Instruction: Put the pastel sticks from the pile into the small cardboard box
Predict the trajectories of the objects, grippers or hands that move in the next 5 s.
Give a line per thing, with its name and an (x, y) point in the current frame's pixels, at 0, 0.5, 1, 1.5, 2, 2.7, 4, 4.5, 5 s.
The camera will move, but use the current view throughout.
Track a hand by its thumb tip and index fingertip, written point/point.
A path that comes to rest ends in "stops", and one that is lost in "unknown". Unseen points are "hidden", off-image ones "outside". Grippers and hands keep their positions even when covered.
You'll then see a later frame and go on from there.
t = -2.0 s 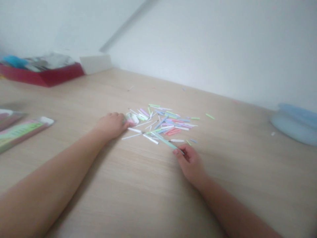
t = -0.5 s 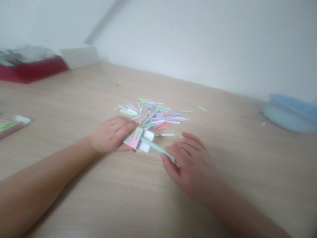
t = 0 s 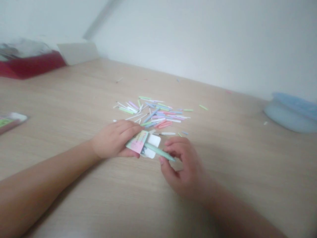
small pastel cardboard box: (138, 141) (139, 143) (142, 146) (143, 147) (143, 149) (143, 150) (146, 153) stops
left hand: (138, 158)/(143, 130) (140, 159)/(145, 131) (142, 163)/(147, 134) (143, 162)/(148, 135) (143, 165)/(149, 137) (145, 166)/(149, 137) (146, 167)/(151, 144) (147, 164)/(150, 144) (147, 164)/(150, 144)
right hand: (164, 159)/(164, 152) (162, 158)/(162, 157) (163, 158)/(163, 155) (168, 149)/(166, 148) (161, 155)/(168, 160) (160, 156)/(158, 155) (155, 162)/(151, 161) (159, 156)/(156, 158) (157, 158)/(155, 160)

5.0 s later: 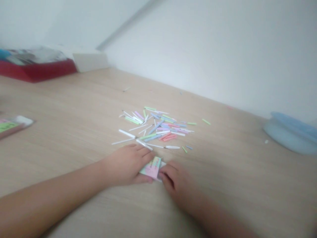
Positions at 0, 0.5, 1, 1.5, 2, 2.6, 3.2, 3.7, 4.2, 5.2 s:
small pastel cardboard box: (151, 167) (151, 167) (146, 162) (137, 169) (143, 169) (148, 168) (150, 160) (153, 163) (154, 169) (152, 166)
light blue pen-like stick: (156, 128) (156, 128) (156, 128) (156, 128) (156, 128) (155, 124) (177, 152) (178, 175) (175, 178) (208, 205)
left hand: (152, 181)/(155, 158) (152, 181)/(155, 157) (148, 183)/(155, 150) (144, 184)/(152, 150) (150, 183)/(156, 154) (152, 180)/(158, 154) (152, 176)/(156, 149) (149, 177)/(153, 154) (149, 185)/(156, 160) (149, 177)/(156, 156)
right hand: (161, 174)/(159, 176) (162, 174)/(159, 176) (175, 138)/(170, 133) (163, 128)/(158, 126) (161, 126)/(154, 120) (158, 125)/(159, 125) (185, 160)/(183, 157) (185, 180)/(180, 177) (179, 186)/(172, 176) (223, 209)/(207, 218)

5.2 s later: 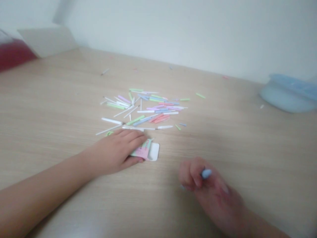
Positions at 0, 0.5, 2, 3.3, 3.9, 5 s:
small pastel cardboard box: (141, 149) (141, 149) (128, 145) (139, 141) (146, 154) (150, 163)
light blue pen-like stick: (201, 177) (196, 170) (169, 166) (176, 151) (169, 158) (167, 163)
left hand: (142, 159)/(148, 139) (142, 158)/(148, 138) (151, 188)/(154, 187) (142, 154)/(143, 132) (144, 170)/(150, 141) (146, 176)/(154, 147)
right hand: (216, 180)/(200, 189) (192, 179)/(190, 181) (177, 151)/(175, 160) (176, 154)/(177, 152) (173, 162)/(174, 157) (171, 167)/(170, 164)

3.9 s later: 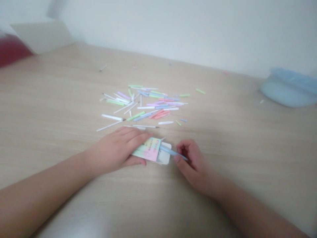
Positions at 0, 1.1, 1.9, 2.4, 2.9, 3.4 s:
small pastel cardboard box: (147, 149) (152, 157) (153, 160) (154, 165) (154, 166) (153, 169)
light blue pen-like stick: (170, 151) (168, 156) (168, 158) hidden hidden hidden
left hand: (145, 164)/(151, 136) (148, 170)/(155, 142) (148, 175)/(155, 143) (150, 180)/(160, 146) (151, 182)/(160, 148) (152, 182)/(161, 155)
right hand: (174, 157)/(175, 151) (172, 161)/(172, 157) (172, 163)/(171, 164) (169, 163)/(167, 167) (170, 158)/(168, 155) (186, 133)/(187, 124)

